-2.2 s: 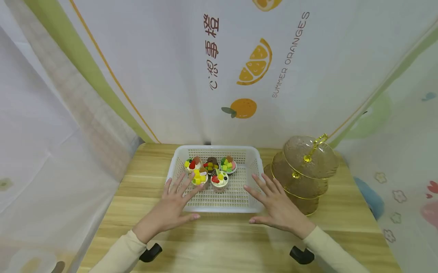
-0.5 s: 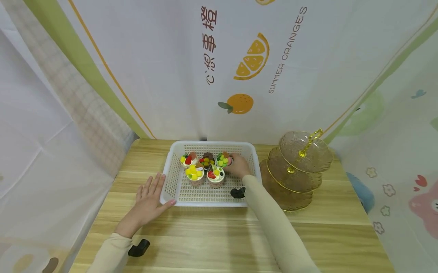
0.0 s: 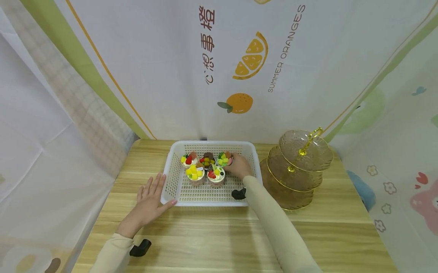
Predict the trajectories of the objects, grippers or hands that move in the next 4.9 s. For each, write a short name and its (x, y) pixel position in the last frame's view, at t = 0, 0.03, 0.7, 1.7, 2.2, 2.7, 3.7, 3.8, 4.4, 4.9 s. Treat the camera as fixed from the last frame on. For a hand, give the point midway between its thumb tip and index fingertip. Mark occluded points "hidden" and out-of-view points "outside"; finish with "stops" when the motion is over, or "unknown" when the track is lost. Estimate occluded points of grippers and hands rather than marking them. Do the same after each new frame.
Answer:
cupcake with green, yellow and pink toppings: (225, 160) (225, 160) (231, 151) (311, 158) (316, 154) (313, 156) stops
right hand: (224, 162) (224, 162) (227, 154) (310, 161) (317, 155) (314, 158) (314, 158) (315, 158) (323, 176) (257, 187)

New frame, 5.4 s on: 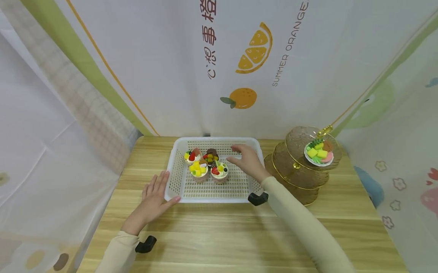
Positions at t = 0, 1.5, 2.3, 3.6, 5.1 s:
chocolate cupcake with fruit: (211, 157) (212, 157) (213, 154) (238, 156) (286, 163)
right hand: (225, 152) (211, 157) (211, 154) (235, 158) (285, 169)

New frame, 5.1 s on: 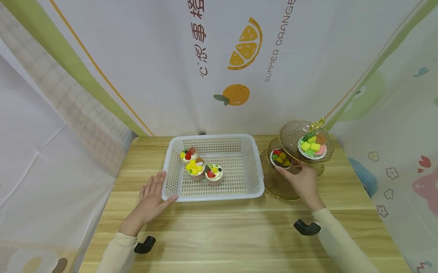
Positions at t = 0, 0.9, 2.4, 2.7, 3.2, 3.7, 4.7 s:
right hand: (280, 165) (280, 161) (279, 184) (249, 176) (212, 147) (198, 147) (192, 153)

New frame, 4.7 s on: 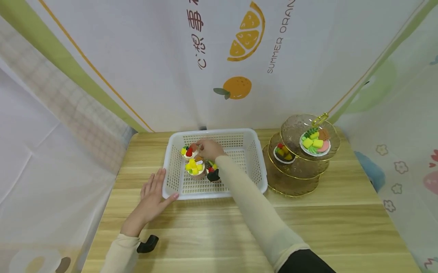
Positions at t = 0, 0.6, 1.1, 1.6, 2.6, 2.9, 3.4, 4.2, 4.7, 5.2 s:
cream cupcake with strawberry and pink wafer: (190, 152) (189, 152) (190, 152) (194, 142) (216, 153) (236, 166) (281, 179) (315, 169) (315, 162) (315, 160)
right hand: (192, 150) (189, 154) (190, 153) (193, 145) (213, 154) (233, 167) (282, 181) (316, 173) (315, 167) (315, 161)

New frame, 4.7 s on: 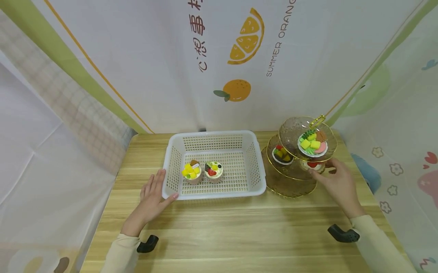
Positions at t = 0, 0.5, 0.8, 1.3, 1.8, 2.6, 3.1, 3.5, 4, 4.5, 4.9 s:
right hand: (313, 168) (312, 162) (312, 162) (311, 161) (313, 163) (316, 179) (254, 176) (216, 160) (212, 167) stops

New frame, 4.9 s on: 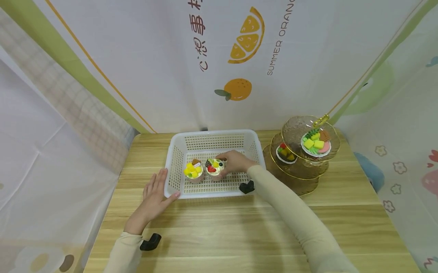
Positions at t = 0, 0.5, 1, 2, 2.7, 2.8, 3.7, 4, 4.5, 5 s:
cream cupcake with strawberry and blueberry: (215, 168) (215, 153) (249, 167) (286, 188) (283, 182) (283, 181) (278, 172) stops
right hand: (213, 167) (214, 154) (247, 169) (286, 191) (284, 185) (283, 184) (278, 174) (277, 171) (277, 170) (280, 173)

